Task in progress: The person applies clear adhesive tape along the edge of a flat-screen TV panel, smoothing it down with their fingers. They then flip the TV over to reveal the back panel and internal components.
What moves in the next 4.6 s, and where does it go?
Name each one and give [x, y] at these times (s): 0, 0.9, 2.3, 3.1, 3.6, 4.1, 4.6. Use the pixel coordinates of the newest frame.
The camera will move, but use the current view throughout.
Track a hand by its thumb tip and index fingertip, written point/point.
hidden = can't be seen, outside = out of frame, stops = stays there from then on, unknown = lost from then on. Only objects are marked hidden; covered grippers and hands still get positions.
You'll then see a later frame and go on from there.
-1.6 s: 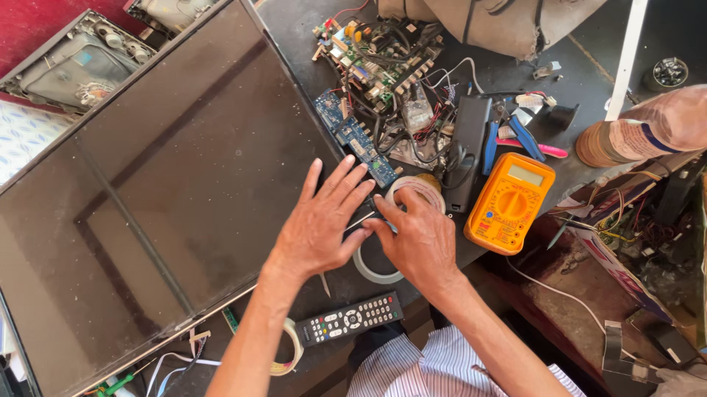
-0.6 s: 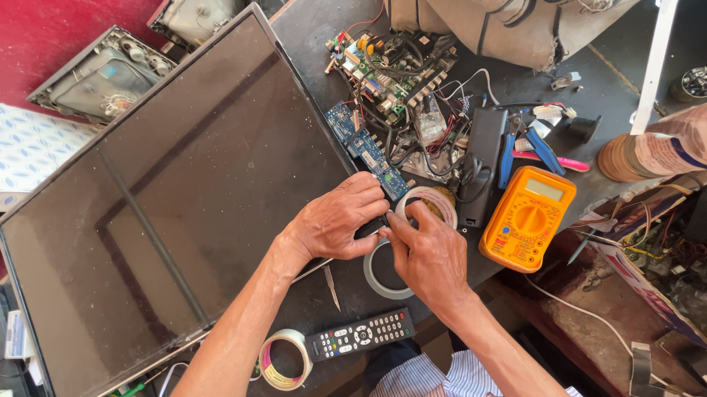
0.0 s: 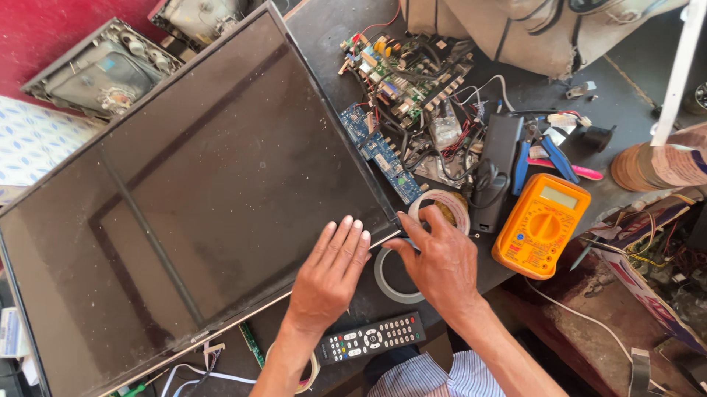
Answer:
white adhesive tape roll: [440, 216] [437, 212] [438, 222] [434, 215] [433, 215] [422, 219] [427, 223]
left hand: [368, 258]/[367, 227] [359, 257]/[362, 229] [363, 258]/[373, 251] [365, 247]/[370, 241] [360, 249]/[368, 243] [348, 281]/[338, 272] [340, 272]/[334, 261]
right hand: [387, 244]/[401, 214] [390, 241]/[398, 214] [385, 253]/[402, 215] [387, 240]/[396, 213] [389, 247]/[397, 214] [379, 251]/[386, 220] [378, 249]/[392, 227]

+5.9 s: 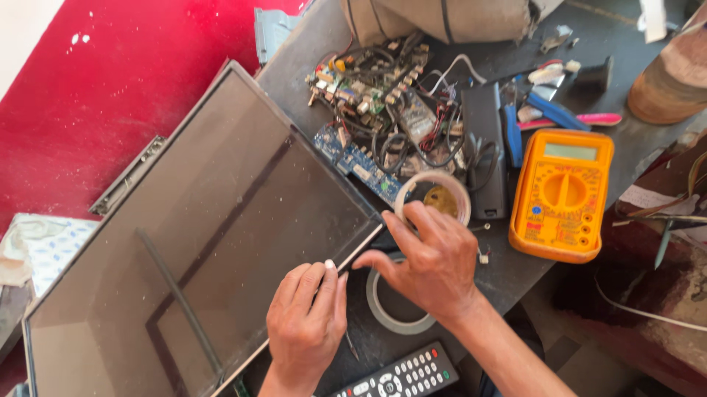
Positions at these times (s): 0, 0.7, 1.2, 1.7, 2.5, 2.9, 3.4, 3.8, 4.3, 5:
white adhesive tape roll: [432, 204] [431, 199] [429, 198] [418, 173] [433, 156] [433, 156] [433, 156] [433, 156] [433, 156] [449, 169]
left hand: [341, 273]/[333, 259] [365, 252]/[379, 202] [368, 239]/[377, 204] [403, 260]/[381, 234] [404, 270]/[376, 183] [391, 254]/[378, 196] [389, 279]/[374, 202] [322, 282]/[282, 224] outside/[340, 392] outside/[361, 393]
right hand: [356, 262]/[388, 214] [369, 257]/[387, 213] [380, 259]/[384, 216] [416, 220]/[390, 178] [432, 237]/[415, 190] [393, 241]/[391, 207] [417, 244]/[410, 212] [419, 334]/[399, 310] [501, 247]/[493, 223] [472, 197]/[468, 179]

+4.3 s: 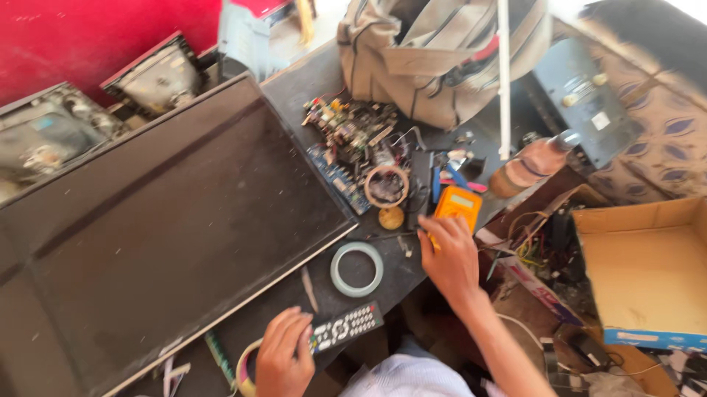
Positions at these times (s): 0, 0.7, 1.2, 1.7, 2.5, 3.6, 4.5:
white adhesive tape roll: [387, 185] [400, 191] [396, 272] [370, 288] [360, 299] [345, 264] [323, 277]
left hand: [307, 324]/[308, 315] [338, 315]/[336, 304] [342, 278]/[368, 267] [362, 301]/[363, 299] [354, 320]/[358, 309] [342, 280]/[344, 260] [339, 302]/[328, 264]
right hand: [422, 234]/[421, 221] [413, 206]/[413, 197] [433, 274]/[415, 263] [379, 304]/[370, 277] [378, 289]/[376, 274] [360, 252]/[354, 238] [345, 277]/[335, 252]

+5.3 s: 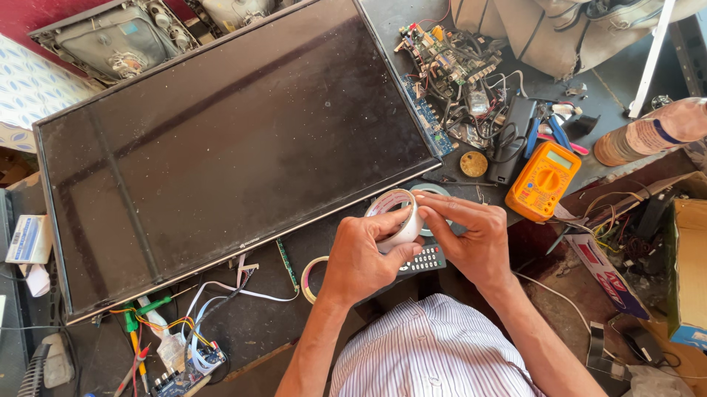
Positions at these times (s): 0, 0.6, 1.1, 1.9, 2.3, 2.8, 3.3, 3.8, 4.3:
white adhesive tape roll: [394, 218] [401, 235] [395, 237] [387, 235] [393, 234] [390, 236] [385, 237] [391, 235] [386, 239]
left hand: [420, 251]/[418, 206] [403, 260]/[402, 238] [379, 250]/[386, 239] [384, 247]/[389, 233] [375, 247]/[382, 231] [373, 246]/[382, 231] [384, 248]/[390, 236] [369, 251]/[381, 238] [388, 247]/[386, 245]
right hand: [422, 211]/[419, 193] [432, 232]/[419, 221] [434, 216]/[408, 214] [414, 231]/[392, 215] [433, 218]/[403, 214] [432, 227]/[408, 222] [406, 248]/[395, 216] [422, 240]/[403, 212] [398, 261]/[392, 209]

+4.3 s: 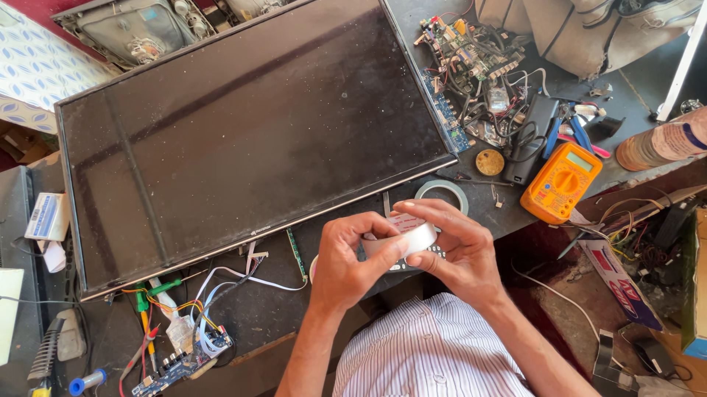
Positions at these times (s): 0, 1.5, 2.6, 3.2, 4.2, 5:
left hand: [401, 245]/[398, 242] [401, 265]/[395, 245] [413, 256]/[395, 218] [425, 266]/[406, 199] [422, 268]/[401, 199] [389, 252]/[389, 220]
right hand: [411, 259]/[406, 206] [442, 238]/[416, 207] [433, 229]/[413, 192] [432, 230]/[424, 204] [425, 219]/[422, 195] [406, 264]/[399, 225]

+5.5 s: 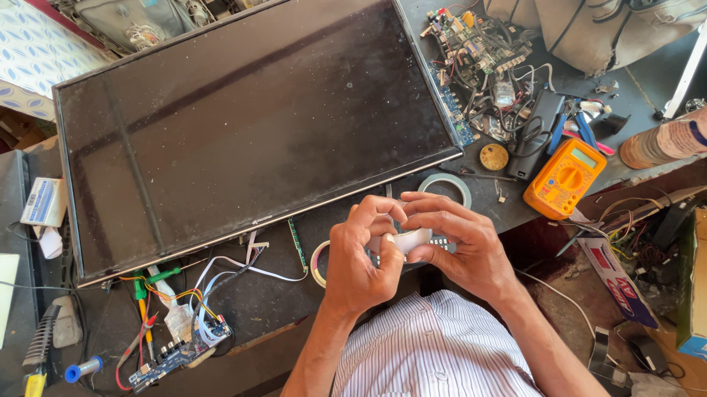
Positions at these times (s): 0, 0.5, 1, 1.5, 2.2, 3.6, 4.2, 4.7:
white adhesive tape roll: [398, 235] [396, 236] [399, 238] [398, 238] [398, 240] [387, 205] [386, 247] [368, 233]
left hand: [387, 239]/[396, 213] [385, 247]/[394, 217] [388, 260]/[397, 214] [388, 259]/[396, 214] [383, 259]/[395, 215] [402, 241]/[371, 189] [393, 259]/[384, 244] [397, 257]/[380, 241]
right hand: [407, 260]/[404, 224] [406, 259]/[406, 227] [408, 260]/[407, 229] [406, 259]/[403, 228] [407, 261]/[403, 231] [409, 238]/[410, 207] [417, 246]/[397, 224] [406, 235]/[401, 218]

